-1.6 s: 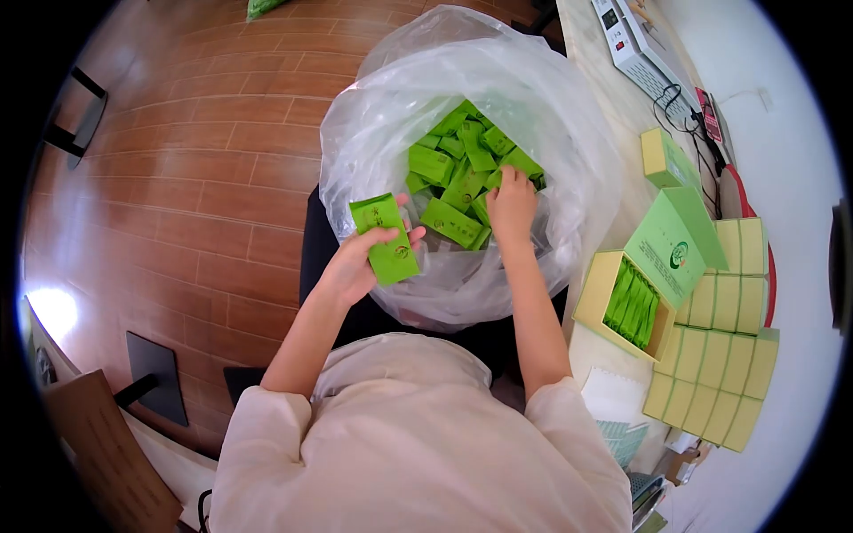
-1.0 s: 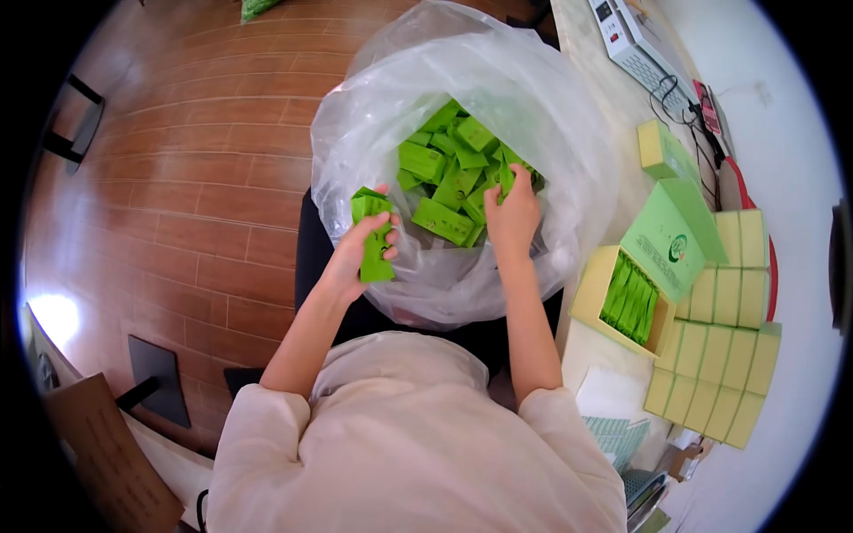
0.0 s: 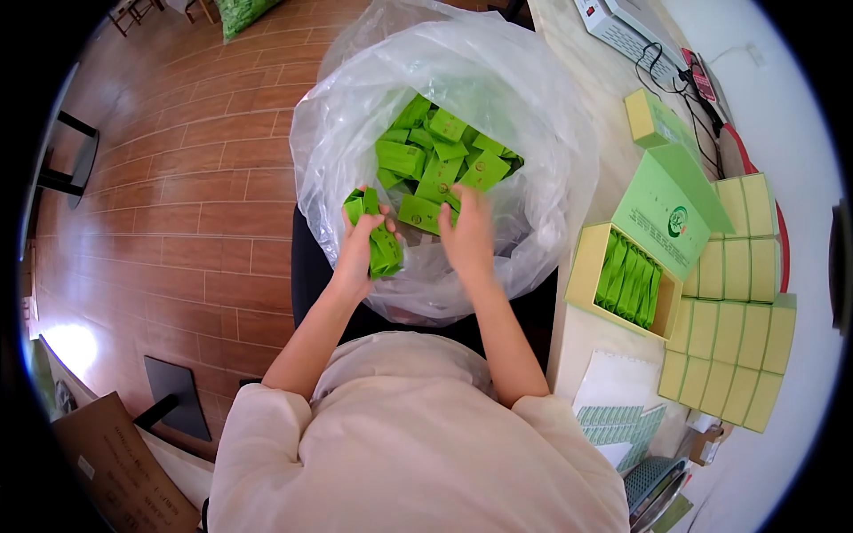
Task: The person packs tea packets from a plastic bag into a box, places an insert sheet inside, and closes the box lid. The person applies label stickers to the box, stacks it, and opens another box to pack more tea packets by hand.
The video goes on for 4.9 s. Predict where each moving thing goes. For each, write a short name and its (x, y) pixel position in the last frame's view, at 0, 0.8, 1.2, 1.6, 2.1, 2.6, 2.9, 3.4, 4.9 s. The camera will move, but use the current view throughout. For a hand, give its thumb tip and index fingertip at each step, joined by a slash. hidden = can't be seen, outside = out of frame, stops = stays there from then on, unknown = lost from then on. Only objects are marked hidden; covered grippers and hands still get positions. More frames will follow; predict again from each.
bunch of green tea packets: (375, 233) (373, 239) (396, 245) (390, 249) (390, 251) (380, 255) (367, 242) (449, 230) (665, 310)
green tea packet: (439, 179) (439, 200) (412, 226) hidden hidden hidden hidden hidden hidden
green tea packet: (448, 125) (448, 125) (448, 125) (448, 125) (448, 125) (448, 122) (449, 165) hidden hidden
left hand: (376, 214)/(376, 196) (384, 213)/(372, 195) (422, 243)/(389, 196) (414, 246)/(380, 200) (416, 255)/(380, 198) (388, 226)/(394, 225) (368, 213)/(380, 215) (469, 203)/(448, 166) (689, 293)/(677, 272)
right hand: (438, 213)/(448, 194) (458, 206)/(451, 205) (418, 241)/(421, 238) (408, 239)/(408, 200) (409, 222)/(407, 210) (451, 117)/(468, 111) (464, 150)/(449, 152) (490, 206)/(506, 167) (695, 297)/(679, 295)

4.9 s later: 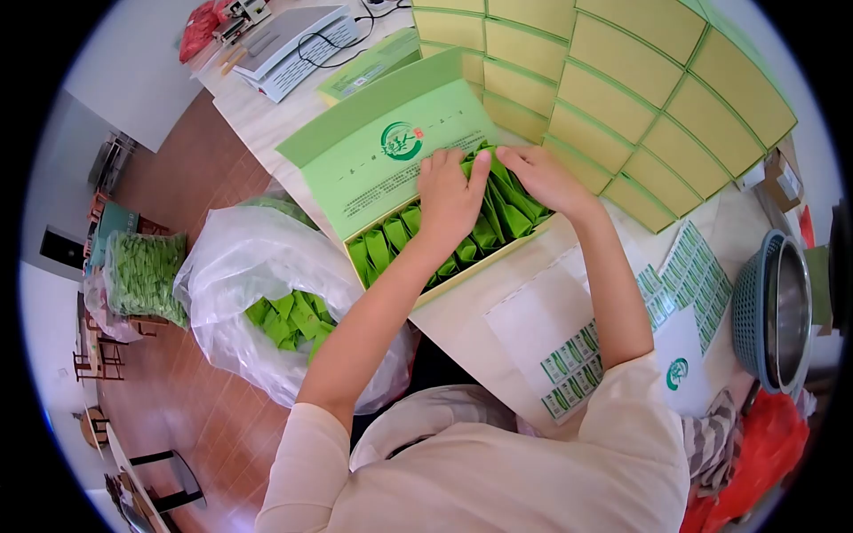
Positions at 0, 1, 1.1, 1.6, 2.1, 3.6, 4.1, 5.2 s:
small bunch of green tea packets: hidden (309, 355) (309, 355) (301, 362) (272, 384) (275, 412) (293, 366) (312, 353)
left hand: (487, 159)/(465, 158) (328, 359)/(333, 353) (325, 369)/(328, 363) (277, 389)/(273, 377) (283, 391)/(255, 369) (261, 408)/(278, 386) (292, 385)/(292, 383) (282, 373)/(276, 374)
right hand: (500, 149)/(498, 166) (304, 343)/(290, 338) (304, 353)/(294, 343) (308, 352)/(290, 350) (270, 382)/(247, 368) (249, 393)/(242, 386) (292, 367)/(284, 344) (294, 346)/(296, 312)

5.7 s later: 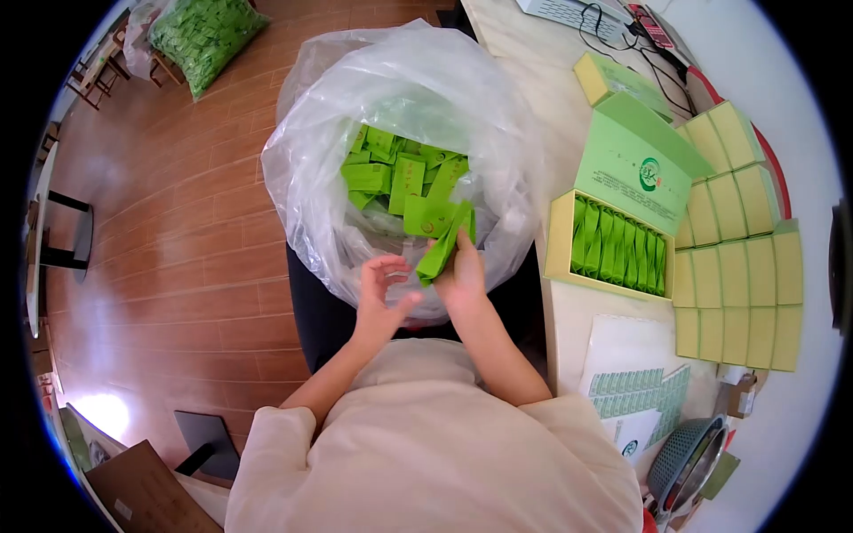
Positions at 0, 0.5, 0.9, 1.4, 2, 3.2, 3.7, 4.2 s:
small bunch of green tea packets: (444, 237) (348, 230) (393, 231) (425, 193) (532, 204) (680, 260) (674, 263) (675, 268)
left hand: (417, 290)/(397, 258) (326, 241)/(322, 225) (362, 238)/(364, 201) (436, 148)/(414, 129) (551, 172)/(523, 130) (660, 267)/(662, 255) (661, 260)/(666, 246) (643, 259)/(655, 236)
right hand: (455, 226)/(444, 220) (467, 217)/(445, 213) (428, 235)/(412, 232) (456, 256)/(470, 215) (540, 301)/(555, 289) (682, 246)/(701, 229) (672, 248)/(681, 230) (693, 237)/(680, 229)

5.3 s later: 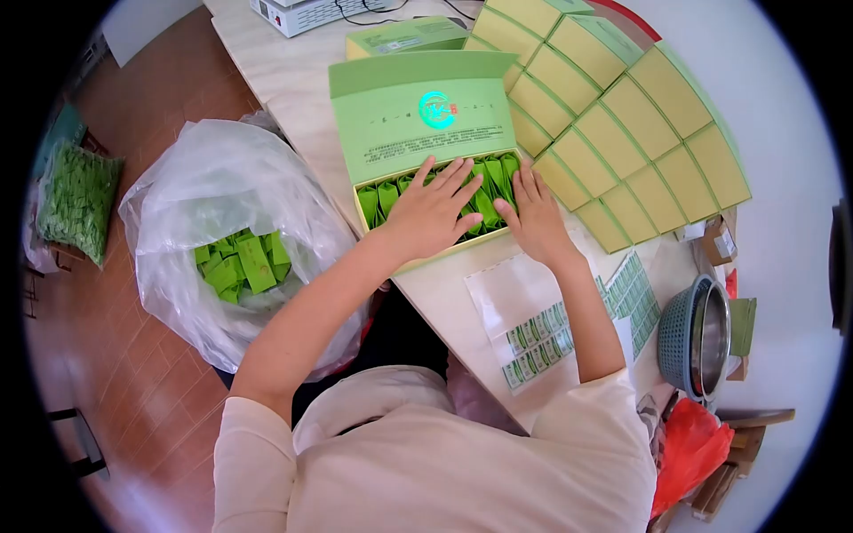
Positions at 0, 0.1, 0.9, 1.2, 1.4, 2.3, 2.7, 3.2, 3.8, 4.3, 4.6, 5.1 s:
translucent insert sheet with green logo: hidden hidden (611, 365) (613, 357) (616, 361) (622, 359) stops
left hand: (478, 216)/(478, 174) (484, 215)/(484, 174) (497, 211)/(506, 175) (494, 203)/(501, 178) (481, 214)/(495, 189) (496, 346)/(517, 311) (495, 343)/(515, 308) unknown
right hand: (500, 201)/(521, 171) (505, 211)/(521, 179) (614, 375)/(639, 356) (590, 373)/(615, 349) (589, 373)/(603, 355) (631, 353)/(642, 346) (611, 342)/(624, 341) (618, 343)/(621, 343) (610, 340)/(615, 343) (600, 338)/(611, 339) (600, 329)/(614, 328) (601, 329)/(609, 330)

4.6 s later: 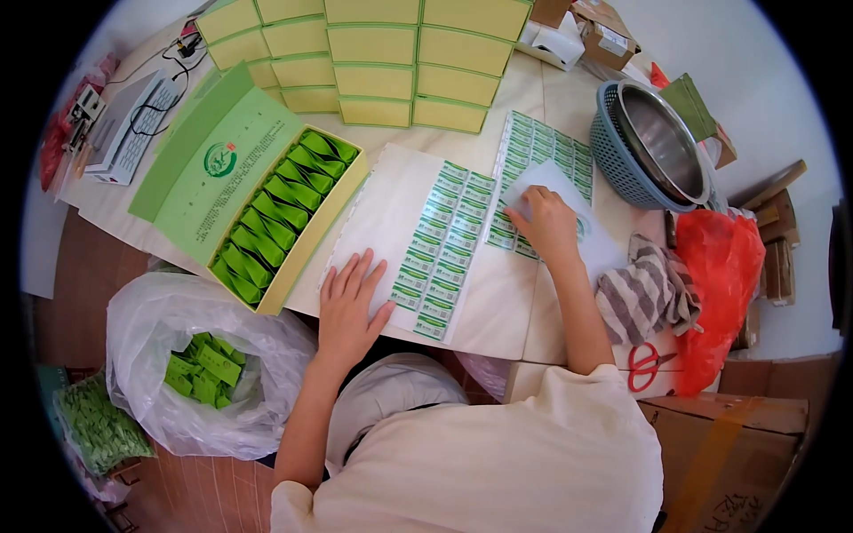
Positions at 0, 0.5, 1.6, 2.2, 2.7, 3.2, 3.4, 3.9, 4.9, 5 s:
translucent insert sheet with green logo: (568, 221) (567, 222) (560, 221) (552, 189) (275, 237) (265, 222) (271, 212) (277, 212) hidden hidden
right hand: (512, 211)/(527, 200) (514, 210)/(525, 205) (545, 208)/(570, 188) (550, 157)/(547, 146) (360, 171)/(360, 162) (294, 132)/(303, 125) (303, 133)/(307, 121) (307, 137)/(307, 124) (317, 55)/(301, 82) (306, 63)/(295, 90)

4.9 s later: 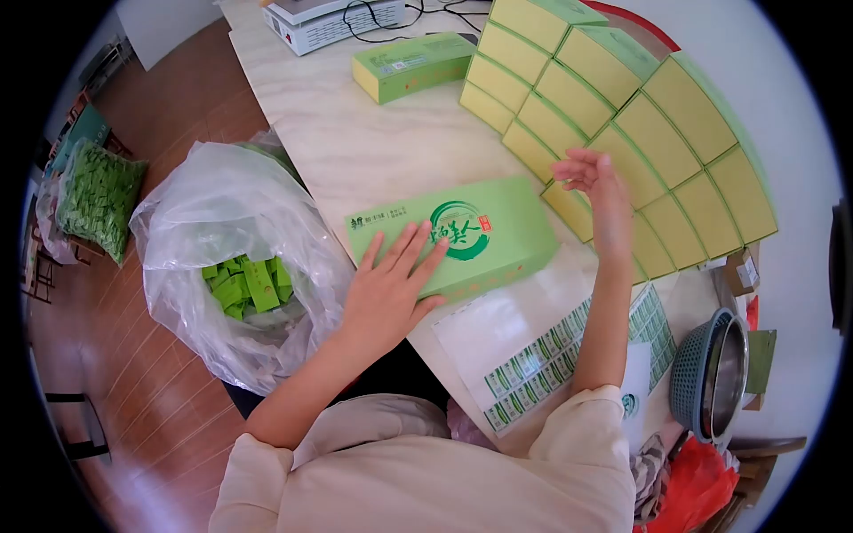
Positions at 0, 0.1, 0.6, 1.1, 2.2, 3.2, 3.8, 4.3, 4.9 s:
green and yellow tea box: (453, 240) (452, 235) (456, 243) (420, 246) (424, 238) stops
sheet of green label stickers: (517, 346) (517, 346) (517, 346) (517, 346) (517, 346) (502, 347) (504, 345) (512, 332) (480, 353)
small green label sticker: hidden hidden hidden hidden hidden hidden hidden (480, 351) (410, 260)
left hand: (438, 301)/(447, 243) (434, 299)/(447, 242) (376, 230)/(372, 193) (327, 265)/(326, 231) (345, 260)/(338, 251) (421, 377)/(414, 342) (448, 377)/(446, 338) (449, 386)/(450, 341) (342, 289)/(344, 270)
right hand: (608, 155)/(570, 155) (598, 154)/(563, 157) (432, 294)/(439, 237) (398, 339)/(385, 287) (538, 252)/(527, 244) (473, 343)/(472, 320) (465, 362)/(468, 347) (483, 366)/(486, 357) (417, 243)/(398, 219)

